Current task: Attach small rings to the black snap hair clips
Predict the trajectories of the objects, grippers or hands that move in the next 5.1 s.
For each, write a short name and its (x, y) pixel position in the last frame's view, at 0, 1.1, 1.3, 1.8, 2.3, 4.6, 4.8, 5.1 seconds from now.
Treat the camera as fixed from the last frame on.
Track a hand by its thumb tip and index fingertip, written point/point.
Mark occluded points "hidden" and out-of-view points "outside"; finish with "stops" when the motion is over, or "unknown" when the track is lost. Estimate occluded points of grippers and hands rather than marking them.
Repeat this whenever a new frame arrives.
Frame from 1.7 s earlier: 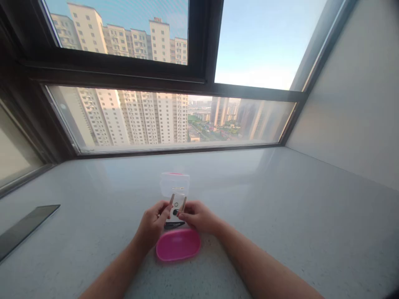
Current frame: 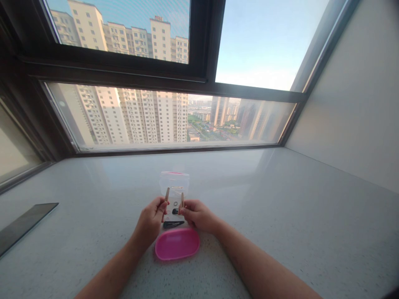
gold hair clip: (167, 195) (167, 196) (168, 196) (169, 197) (174, 200) hidden hidden hidden
black snap hair clip: (173, 223) (173, 223) (173, 223) (173, 223) (173, 223) (173, 223) (174, 221) (173, 215)
left hand: (167, 203)/(169, 207) (170, 204)/(171, 208) (169, 204)/(171, 209) (171, 205)/(171, 212) (175, 209)/(176, 215) (179, 226)/(185, 209) (177, 223)/(184, 210) (174, 218)/(182, 211)

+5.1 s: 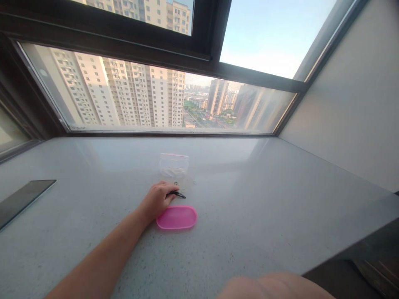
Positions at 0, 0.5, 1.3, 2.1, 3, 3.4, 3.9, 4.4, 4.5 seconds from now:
black snap hair clip: (180, 196) (180, 196) (180, 196) (166, 185) (179, 184) (176, 177) (176, 177) (176, 181) (175, 181)
black snap hair clip: (174, 193) (172, 190) (184, 183) (188, 188) (182, 182) (183, 184) stops
left hand: (175, 196)/(182, 189) (174, 194)/(179, 187) (161, 184)/(158, 183) (165, 187)/(162, 189) (176, 190)/(178, 183) (174, 184)/(176, 185) (173, 183)/(171, 185) (173, 186)/(172, 184) (173, 187)/(172, 184)

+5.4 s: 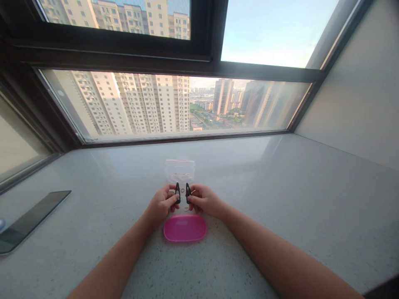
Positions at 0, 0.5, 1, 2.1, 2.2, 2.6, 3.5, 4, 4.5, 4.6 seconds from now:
black snap hair clip: (188, 194) (188, 193) (187, 193) (193, 194) (193, 194) (197, 187) (194, 194) stops
right hand: (188, 198)/(185, 196) (187, 198)/(185, 197) (187, 200)/(185, 196) (194, 202)/(189, 193) (195, 201)/(189, 192) (198, 186)/(195, 188) (193, 194)/(190, 194) stops

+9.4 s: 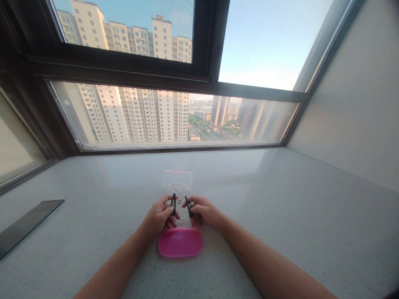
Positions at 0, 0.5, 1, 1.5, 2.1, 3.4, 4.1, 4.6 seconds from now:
right hand: (193, 212)/(183, 208) (193, 214)/(184, 211) (194, 213)/(186, 212) (194, 214)/(185, 212) (193, 213)/(184, 212) (192, 207)/(191, 213) stops

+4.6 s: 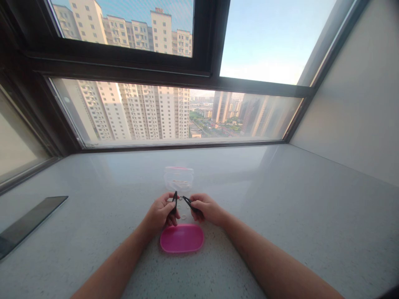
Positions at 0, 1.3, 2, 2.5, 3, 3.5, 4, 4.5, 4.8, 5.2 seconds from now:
right hand: (192, 205)/(192, 210) (188, 206)/(188, 210) (188, 205)/(185, 204) (191, 204)/(188, 204) (189, 202)/(187, 204) (189, 204)/(187, 205) (190, 205)/(186, 206) (192, 206)/(187, 206) (191, 205)/(187, 206) (188, 204)/(185, 204)

